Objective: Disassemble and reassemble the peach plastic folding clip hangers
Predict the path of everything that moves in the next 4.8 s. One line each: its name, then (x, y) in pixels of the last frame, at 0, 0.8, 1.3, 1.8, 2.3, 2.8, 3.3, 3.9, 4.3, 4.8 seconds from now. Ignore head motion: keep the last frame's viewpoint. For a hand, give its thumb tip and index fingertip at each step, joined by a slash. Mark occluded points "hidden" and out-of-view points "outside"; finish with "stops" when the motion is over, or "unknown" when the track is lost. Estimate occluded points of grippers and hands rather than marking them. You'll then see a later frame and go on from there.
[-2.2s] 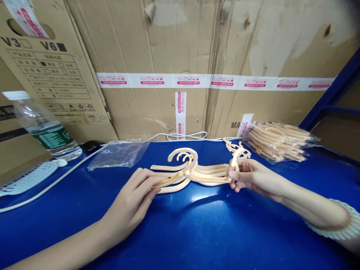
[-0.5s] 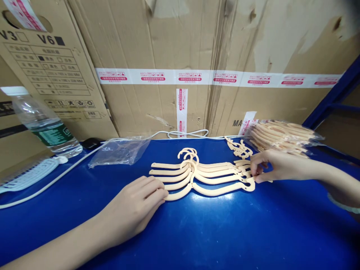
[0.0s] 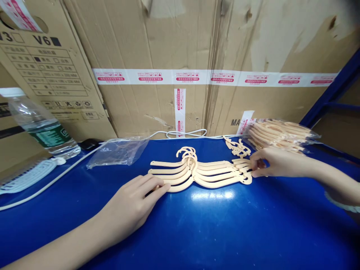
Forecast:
peach plastic folding hanger: (193, 177) (197, 170) (196, 171) (197, 171) (196, 172) (196, 172) (196, 172) (201, 166) stops
peach plastic folding hanger: (192, 172) (192, 172) (192, 172) (192, 172) (192, 172) (192, 172) (192, 172) (198, 161) stops
pile of peach hanger clips: (237, 147) (237, 147) (237, 147) (224, 146) (216, 144) (214, 146) stops
stack of peach folding hangers: (191, 164) (191, 164) (191, 164) (191, 164) (191, 164) (191, 164) (191, 164) (196, 155) (195, 153) (194, 153)
left hand: (157, 192)/(170, 189) (158, 192)/(171, 188) (158, 194)/(172, 191) (159, 195)/(173, 192) (159, 195)/(173, 192) (162, 198)/(174, 190) (162, 199)/(175, 187) (164, 202)/(178, 184) (165, 205)/(179, 193) (165, 209)/(176, 208)
right hand: (252, 173)/(256, 174) (251, 155)/(253, 158) (248, 142)/(228, 142) (231, 151)/(217, 146) (223, 136)/(213, 136) (214, 143)/(215, 143) (218, 169)/(212, 150) (219, 173)/(208, 155) (220, 158)/(212, 146) (227, 146)/(223, 151)

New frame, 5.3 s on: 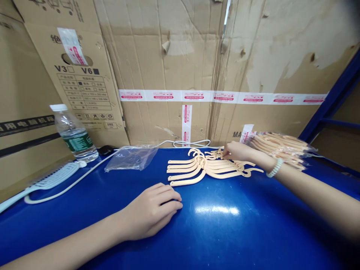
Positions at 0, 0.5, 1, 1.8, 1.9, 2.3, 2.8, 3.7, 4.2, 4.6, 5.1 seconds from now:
peach plastic folding hanger: (205, 171) (205, 171) (205, 171) (205, 170) (210, 167) (222, 169) (223, 177) (219, 181) (214, 180) (216, 167) (208, 176)
peach hanger end clip: hidden (221, 151) (171, 189) (157, 175) (157, 174) (149, 175) (156, 176) (155, 177) (150, 179) (150, 178) (148, 199)
left hand: (175, 208)/(184, 209) (177, 210)/(188, 208) (182, 191)/(180, 197) (169, 173)/(160, 179) (169, 174)/(159, 178) (168, 177)/(166, 176) (170, 180)/(165, 183) (171, 182)/(161, 186) (172, 182)/(160, 187) (171, 179)/(166, 184) (186, 238)/(194, 217)
right hand: (221, 158)/(225, 159) (224, 152)/(224, 154) (178, 207)/(181, 204) (220, 177)/(222, 179) (223, 176)/(224, 178) (228, 176)/(225, 172) (231, 178)/(226, 177) (226, 185)/(222, 184) (224, 189)/(220, 188) (223, 182)/(221, 178) (220, 187)/(219, 190)

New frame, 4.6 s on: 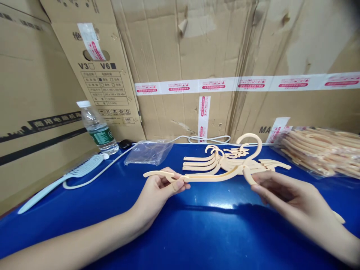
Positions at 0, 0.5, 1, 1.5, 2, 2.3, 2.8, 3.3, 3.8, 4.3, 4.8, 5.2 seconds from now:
peach plastic folding hanger: (243, 169) (233, 178) (231, 180) (226, 173) (233, 187) (227, 181) (231, 181) (231, 181) (233, 181) (232, 180) (232, 180) (234, 184)
peach hanger end clip: (166, 176) (164, 198) (167, 194) (167, 184) (164, 192) (161, 189) (167, 182) (170, 179) stops
left hand: (189, 179)/(183, 183) (207, 249)/(217, 224) (204, 247)/(213, 209) (200, 224)/(205, 193) (198, 230)/(208, 209) (197, 223)/(203, 199) (197, 220)/(202, 195) (197, 222)/(207, 200) (197, 222)/(206, 200) (196, 220)/(203, 195) (196, 223)/(209, 205) (197, 226)/(212, 215)
right hand: (253, 188)/(248, 182) (246, 192)/(244, 195) (244, 190)/(243, 193) (236, 181)/(236, 184) (245, 195)/(249, 201) (240, 188)/(239, 192) (263, 195)/(254, 191) (286, 191)/(289, 195) (283, 186)/(291, 190) (279, 187)/(289, 189) (276, 185)/(283, 185) (274, 164)/(283, 169)

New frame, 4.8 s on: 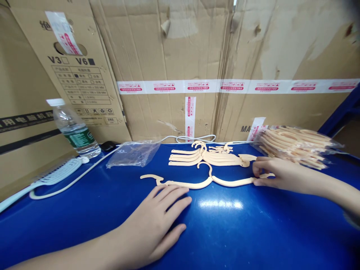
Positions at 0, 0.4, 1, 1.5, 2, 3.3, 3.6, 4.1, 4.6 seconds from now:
peach plastic folding hanger: (202, 157) (202, 157) (202, 157) (202, 157) (202, 157) (202, 157) (202, 157) (204, 156) (230, 153)
peach hanger end clip: hidden hidden hidden hidden hidden (186, 190) (180, 191) (172, 185) (154, 183)
left hand: (180, 221)/(192, 202) (180, 224)/(195, 212) (179, 223)/(196, 214) (180, 224)/(197, 214) (180, 225)/(196, 215) (187, 198)/(191, 191) (188, 201)/(181, 203) (182, 194)/(175, 195) (176, 192)/(175, 188)
right hand: (253, 179)/(259, 179) (251, 160)/(259, 164) (248, 156)/(253, 160) (240, 145)/(235, 146) (228, 146)/(221, 146) (201, 175)/(202, 178) (199, 171)/(196, 172) (217, 163)/(219, 165) (232, 160)/(234, 161)

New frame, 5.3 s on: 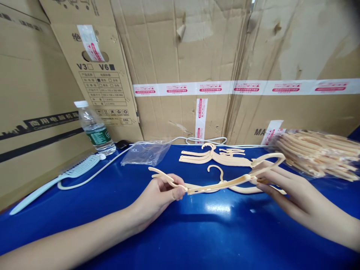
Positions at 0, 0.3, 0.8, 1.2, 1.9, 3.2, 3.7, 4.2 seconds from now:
peach plastic folding hanger: (250, 177) (250, 179) (247, 185) (247, 187) (244, 190) (241, 196) (237, 186) (235, 181)
peach hanger end clip: (170, 179) (171, 178) (173, 177) (172, 177) (171, 177) (168, 178) (166, 179) (163, 179)
left hand: (189, 190)/(183, 190) (187, 189)/(183, 189) (189, 189)/(184, 191) (187, 189)/(182, 189) (186, 189)/(178, 190) (186, 191)/(175, 192) (186, 192)/(173, 190) (185, 190)/(174, 187)
right hand: (260, 185)/(253, 187) (260, 186)/(252, 186) (258, 190)/(243, 184) (259, 192)/(242, 186) (257, 197)/(243, 193) (259, 199)/(242, 199) (254, 199)/(244, 200) (251, 201)/(243, 200)

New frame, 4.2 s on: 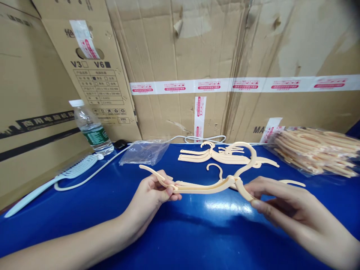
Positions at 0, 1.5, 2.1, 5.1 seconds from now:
peach plastic folding hanger: (234, 180) (225, 184) (224, 183) (224, 179)
peach hanger end clip: (161, 178) (165, 187) (161, 184) (165, 185)
left hand: (184, 190)/(172, 187) (201, 256)/(219, 223) (182, 207)/(199, 192) (204, 249)/(224, 247)
right hand: (251, 200)/(242, 199) (253, 193)/(245, 199) (255, 190)/(253, 192) (221, 145)/(222, 147)

